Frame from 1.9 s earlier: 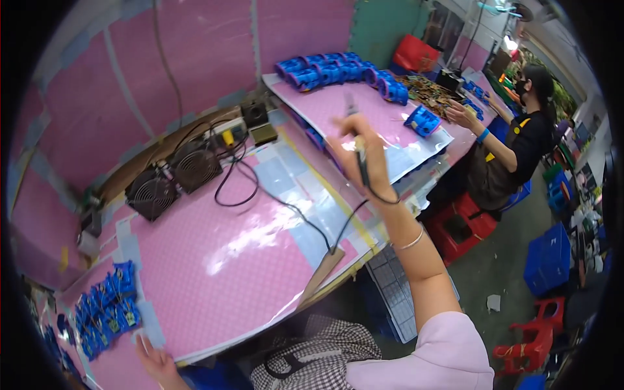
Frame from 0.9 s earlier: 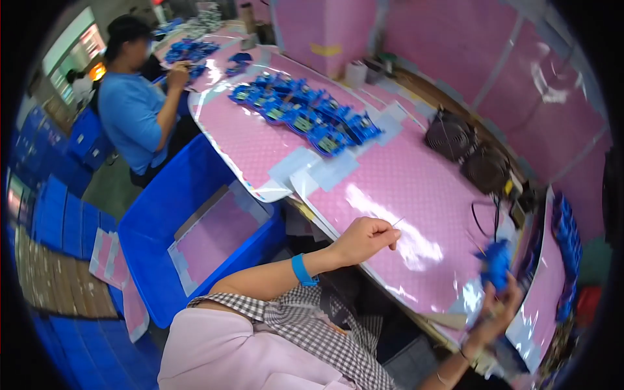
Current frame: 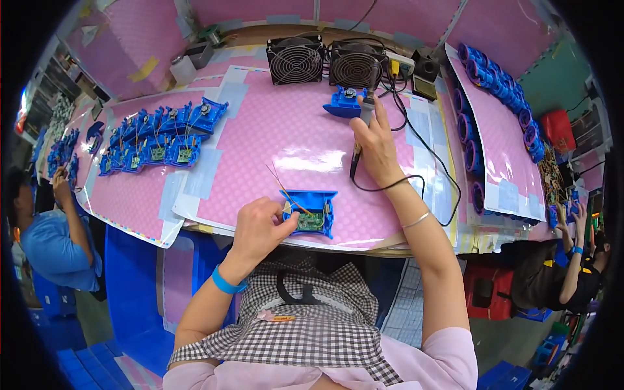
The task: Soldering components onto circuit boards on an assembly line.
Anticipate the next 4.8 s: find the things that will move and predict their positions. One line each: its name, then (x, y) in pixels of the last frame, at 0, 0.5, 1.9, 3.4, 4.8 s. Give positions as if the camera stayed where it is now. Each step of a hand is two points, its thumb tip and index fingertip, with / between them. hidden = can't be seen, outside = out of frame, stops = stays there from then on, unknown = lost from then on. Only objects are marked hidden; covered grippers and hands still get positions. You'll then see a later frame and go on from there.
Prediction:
soldering iron: (365, 122) (369, 192) (379, 207) (398, 206) (393, 204)
blue shell with speaker: (346, 103) (323, 164) stops
thin solder wire: hidden hidden (313, 174) (291, 165) hidden
left hand: (296, 215)/(280, 219) (298, 206)/(281, 211) (301, 177)/(305, 169) (294, 175)/(288, 172) (325, 180)/(324, 178)
right hand: (360, 128)/(360, 126) (359, 204)/(363, 201) (370, 202)/(366, 192) (391, 199)/(385, 191) (384, 199)/(381, 189)

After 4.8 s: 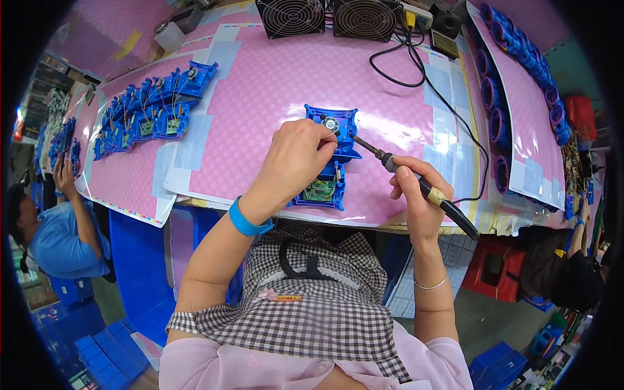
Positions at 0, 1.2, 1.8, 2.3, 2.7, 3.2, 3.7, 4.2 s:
soldering iron: (409, 176) (420, 178) (411, 181) (405, 175) (392, 173) (417, 171) (399, 176) (227, 71)
blue shell with speaker: (331, 130) (331, 130) (331, 130) (331, 130) (331, 130) (331, 130) (331, 130) (228, 55)
blue shell with circuit board: (320, 186) (320, 186) (320, 186) (320, 186) (320, 186) (320, 186) (320, 186) (206, 110)
left hand: (330, 144)/(329, 142) (331, 144)/(331, 142) (317, 141)/(318, 128) (315, 141)/(315, 133) unknown
right hand: (398, 169)/(395, 157) (406, 184)/(417, 166) (400, 179)/(404, 163) (392, 169)/(394, 157) (375, 166)/(376, 153) (408, 173)/(411, 156) (355, 211)/(383, 185) (207, 109)/(225, 80)

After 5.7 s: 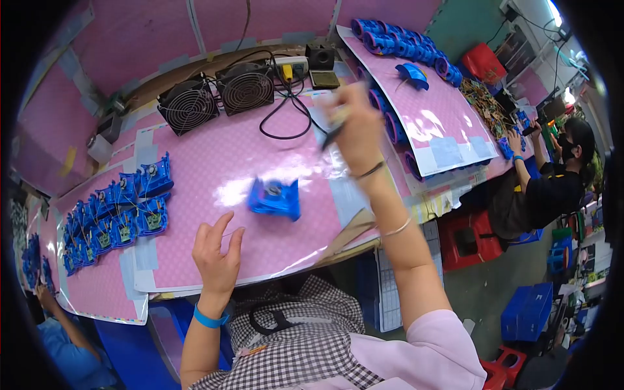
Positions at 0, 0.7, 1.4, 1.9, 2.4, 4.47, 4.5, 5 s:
soldering iron: (341, 122) (412, 125) (289, 174) (330, 202) (311, 222) (321, 214) stops
blue shell with speaker: (274, 199) (274, 199) (248, 179) (243, 202) stops
blue shell with circuit board: (412, 75) (351, 117) (235, 242) (246, 249) stops
left hand: (240, 231)/(231, 215) (207, 206)/(206, 195) (235, 250)/(223, 257) (179, 223)/(180, 226) (224, 214)/(225, 207) (243, 213)/(243, 208) stops
right hand: (319, 102)/(337, 102) (372, 128)/(393, 122) (282, 188)/(284, 186) (329, 218)/(328, 182) (304, 214)/(293, 211) (307, 211)/(302, 202) stops

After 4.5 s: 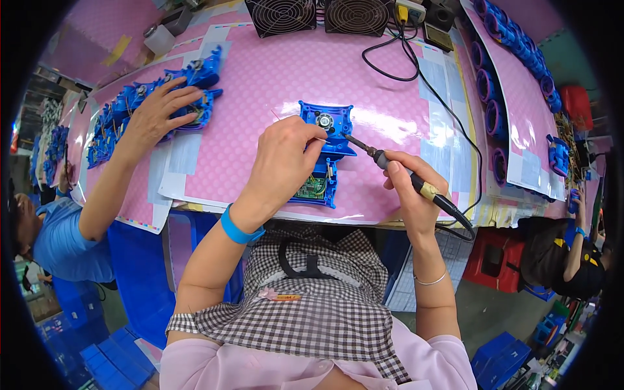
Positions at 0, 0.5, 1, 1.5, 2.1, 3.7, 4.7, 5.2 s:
soldering iron: (405, 174) (404, 176) (406, 179) (419, 183) (427, 184) (475, 187) (551, 161) (466, 136)
blue shell with speaker: (326, 127) (326, 127) (326, 127) (326, 127) (326, 127) (326, 127) (191, 96) (163, 93)
blue shell with speaker: hidden hidden hidden hidden hidden hidden (559, 143) (445, 107)
left hand: (318, 140)/(319, 135) (320, 143)/(321, 138) (319, 144)/(320, 138) (322, 141)/(321, 135) (258, 135)/(254, 130) (321, 135)/(319, 129) (184, 122)/(180, 112) (242, 141)/(258, 122)
right hand: (392, 164)/(388, 152) (392, 165)/(388, 153) (395, 172)/(392, 158) (407, 180)/(410, 165) (416, 179)/(416, 164) (470, 183)/(470, 161) (547, 147)/(558, 153) (438, 125)/(452, 113)

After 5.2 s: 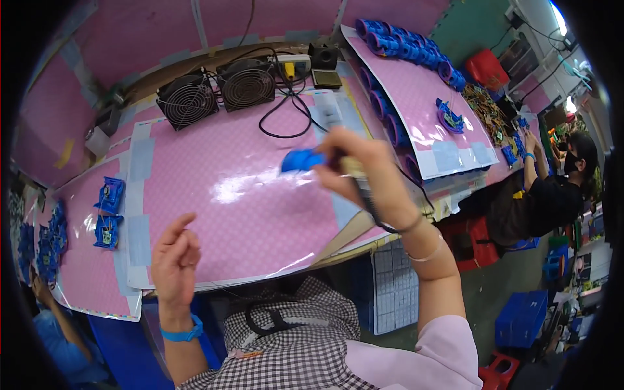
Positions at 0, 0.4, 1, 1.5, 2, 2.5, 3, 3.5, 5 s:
soldering iron: (351, 168) (438, 120) (383, 197) (276, 245) (340, 212) (295, 197) (335, 217) (313, 222) (325, 213)
blue shell with speaker: (302, 161) (236, 204) (236, 204) (236, 204) (236, 204) (254, 186) (251, 197) stops
blue shell with circuit board: (449, 117) (434, 110) (323, 181) (238, 247) (243, 242) (249, 238) (254, 247) stops
thin solder wire: hidden hidden hidden hidden hidden hidden (231, 212) (244, 210) hidden
left hand: (178, 231)/(186, 213) (173, 258)/(169, 232) (199, 225)/(198, 202) (154, 271)/(188, 228) (85, 286)/(88, 291) (235, 242)/(221, 249) (219, 226)/(217, 224) (234, 216)/(235, 212) (247, 208)/(247, 201)
right hand: (323, 169)/(332, 154) (425, 107)/(440, 105) (343, 208)/(368, 201) (247, 270)/(265, 258) (336, 231)/(330, 215) (282, 212)/(283, 197) (327, 213)/(312, 207) (307, 214)/(292, 211) (311, 212)/(307, 201)

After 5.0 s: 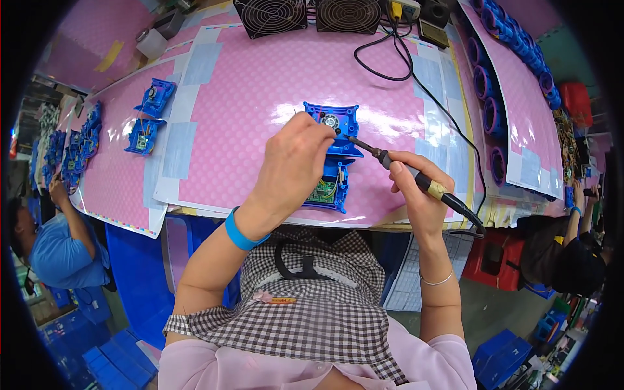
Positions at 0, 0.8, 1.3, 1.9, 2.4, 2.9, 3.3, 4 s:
soldering iron: (409, 173) (411, 172) (410, 171) (416, 175) (414, 176) (418, 178) (411, 175) (424, 179)
right hand: (395, 165)/(394, 153) (397, 165)/(396, 153) (396, 165)/(395, 152) (400, 166)/(400, 154) (399, 168)/(398, 156) (405, 170)/(404, 158) (396, 167)/(395, 155) (411, 170)/(408, 158)

